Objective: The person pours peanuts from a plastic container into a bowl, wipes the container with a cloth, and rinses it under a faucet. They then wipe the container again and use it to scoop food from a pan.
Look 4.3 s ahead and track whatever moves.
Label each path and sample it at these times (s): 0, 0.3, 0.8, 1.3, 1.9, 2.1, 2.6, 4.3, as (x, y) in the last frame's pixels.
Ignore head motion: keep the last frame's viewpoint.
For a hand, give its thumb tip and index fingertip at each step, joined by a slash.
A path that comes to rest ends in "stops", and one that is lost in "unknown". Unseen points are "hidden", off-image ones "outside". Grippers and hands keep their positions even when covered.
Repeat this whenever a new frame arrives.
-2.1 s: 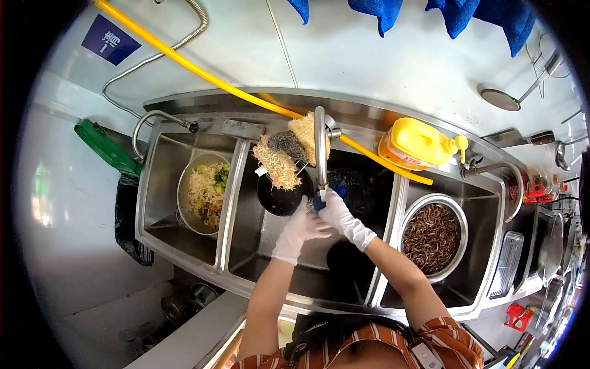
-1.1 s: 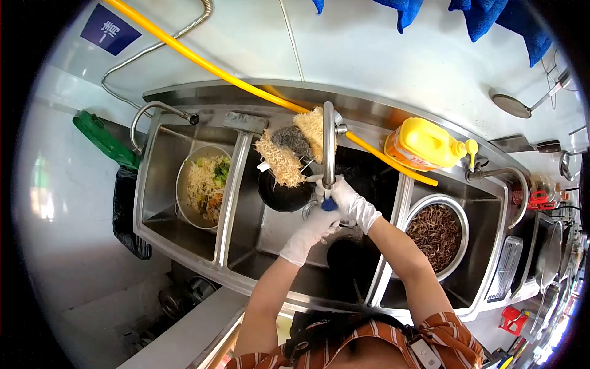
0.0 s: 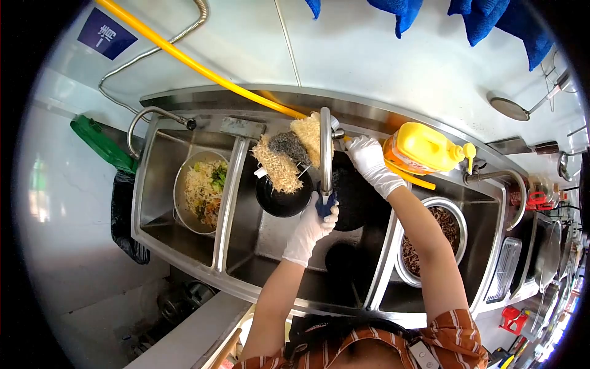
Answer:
blue cloth: (325, 205) (326, 205) (323, 246) (253, 260) (248, 287) (265, 289) (287, 266) (337, 308)
left hand: (315, 191)/(335, 203) (313, 193)/(336, 207) (316, 243)/(340, 248) (262, 260)/(256, 262) (259, 288)/(272, 294) (286, 298)/(290, 299) (292, 265)/(286, 270) (337, 309)/(341, 296)
right hand: (351, 149)/(354, 148) (345, 128)/(352, 129) (325, 227)/(304, 228) (232, 238)/(229, 244) (233, 285)/(224, 272) (235, 278)/(235, 281) (267, 231)/(270, 248) (336, 323)/(329, 307)

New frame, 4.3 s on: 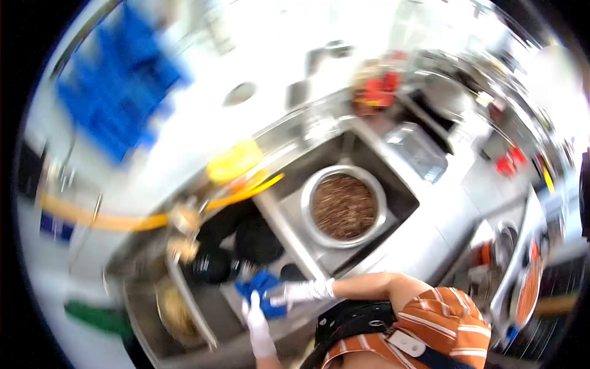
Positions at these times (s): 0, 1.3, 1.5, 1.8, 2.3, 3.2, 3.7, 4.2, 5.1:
blue cloth: (263, 293) (511, 198) (517, 191) (520, 171) (498, 130) (484, 117) (508, 129) (533, 142) (554, 160)
left hand: (255, 291)/(255, 283) (510, 199)/(509, 202) (517, 188)/(516, 190) (520, 165)/(517, 167) (493, 116)/(490, 114) (491, 123)/(489, 120) (509, 123)/(509, 125) (537, 136)/(537, 137) (554, 157)/(554, 158)
right hand: (273, 304)/(268, 300) (513, 204)/(514, 203) (519, 196)/(520, 196) (524, 176)/(524, 176) (508, 128)/(506, 125) (498, 128)/(497, 129) (508, 132)/(507, 133) (531, 148)/(530, 148) (557, 164)/(554, 161)

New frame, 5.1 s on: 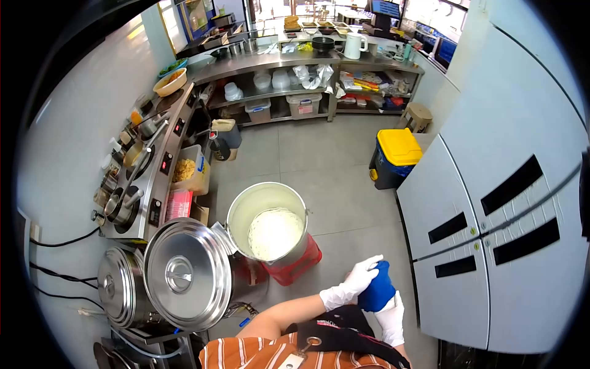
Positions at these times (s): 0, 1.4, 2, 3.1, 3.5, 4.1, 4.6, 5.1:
blue cloth: (377, 289) (301, 91) (263, 79) (233, 61) (233, 65) stops
bagged stack of clear plastic bowls: (233, 91) (233, 91) (233, 91) hidden hidden (228, 93) (240, 90) (248, 92)
left hand: (378, 272)/(382, 257) (308, 76)/(306, 76) (242, 73)/(237, 75) (219, 54)/(215, 53) (222, 60)/(218, 60) (235, 117)/(236, 120) (230, 120)/(232, 123) (241, 125)/(241, 130)
right hand: (399, 290)/(383, 283) (310, 81)/(308, 84) (278, 63)/(276, 63) (241, 50)/(242, 47) (233, 60)/(232, 56) (226, 93)/(228, 92) (241, 89)/(244, 85) (238, 88)/(238, 85)

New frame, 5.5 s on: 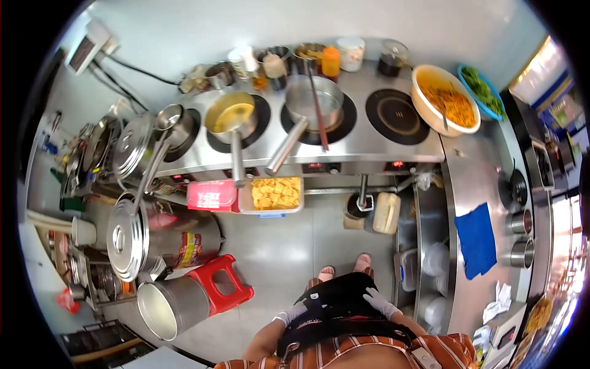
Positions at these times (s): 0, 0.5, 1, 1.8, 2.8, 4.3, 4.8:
left hand: (315, 316)/(317, 306) (260, 283)/(256, 281) (242, 223)/(241, 214) (221, 195)/(222, 184) (223, 205)/(223, 195) outside outside
right hand: (363, 296)/(367, 289) (396, 153)/(398, 137) unknown

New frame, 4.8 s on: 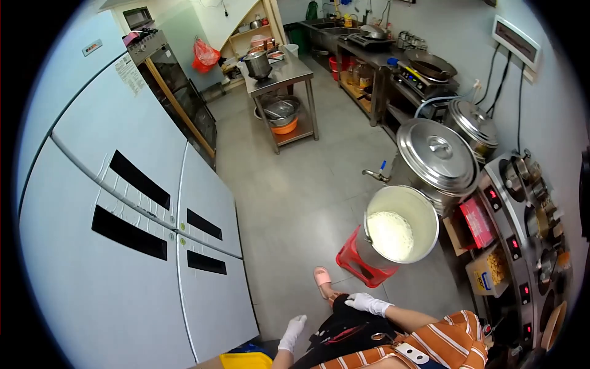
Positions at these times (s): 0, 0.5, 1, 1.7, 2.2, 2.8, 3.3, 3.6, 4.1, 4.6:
left hand: (305, 316)/(304, 315) (259, 278)/(254, 281) (254, 171)/(254, 178) (307, 221)/(301, 222) (312, 227)/(305, 228) (310, 222)/(304, 222) (319, 233)/(313, 232) (327, 247)/(320, 245) (344, 272)/(338, 269) (402, 316)/(398, 312)
right hand: (346, 302)/(348, 299) (289, 207)/(291, 205) (315, 199)/(316, 207) (326, 297)/(323, 300) (323, 324)/(318, 328) (328, 273)/(326, 278) (319, 295)/(317, 299) (325, 302)/(321, 305) (333, 343)/(328, 343) outside

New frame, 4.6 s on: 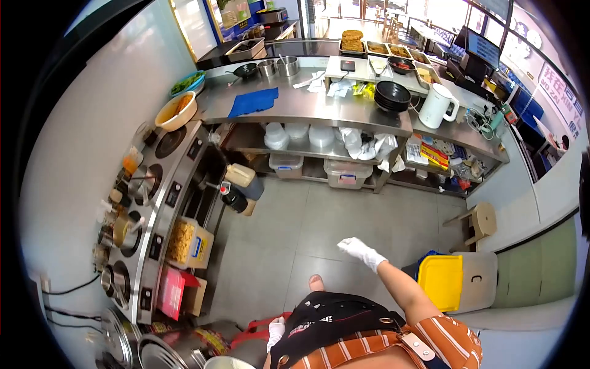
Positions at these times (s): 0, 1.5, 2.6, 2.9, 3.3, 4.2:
black bowl: (393, 93) (398, 84) (279, 95) stops
clear lidded plastic box with blue latches: (286, 166) (286, 166) (286, 166) (286, 167) (281, 179) (274, 191)
left hand: (282, 317)/(283, 320) (247, 147)/(246, 149) (280, 170)/(284, 173) (283, 169)/(284, 171) (263, 197)/(267, 198) (255, 199)/(259, 200)
right hand: (339, 246)/(339, 246) (412, 92)/(412, 94) (286, 154)/(288, 159) (306, 172)/(308, 176) (299, 170)/(302, 169) (290, 173)/(292, 172)

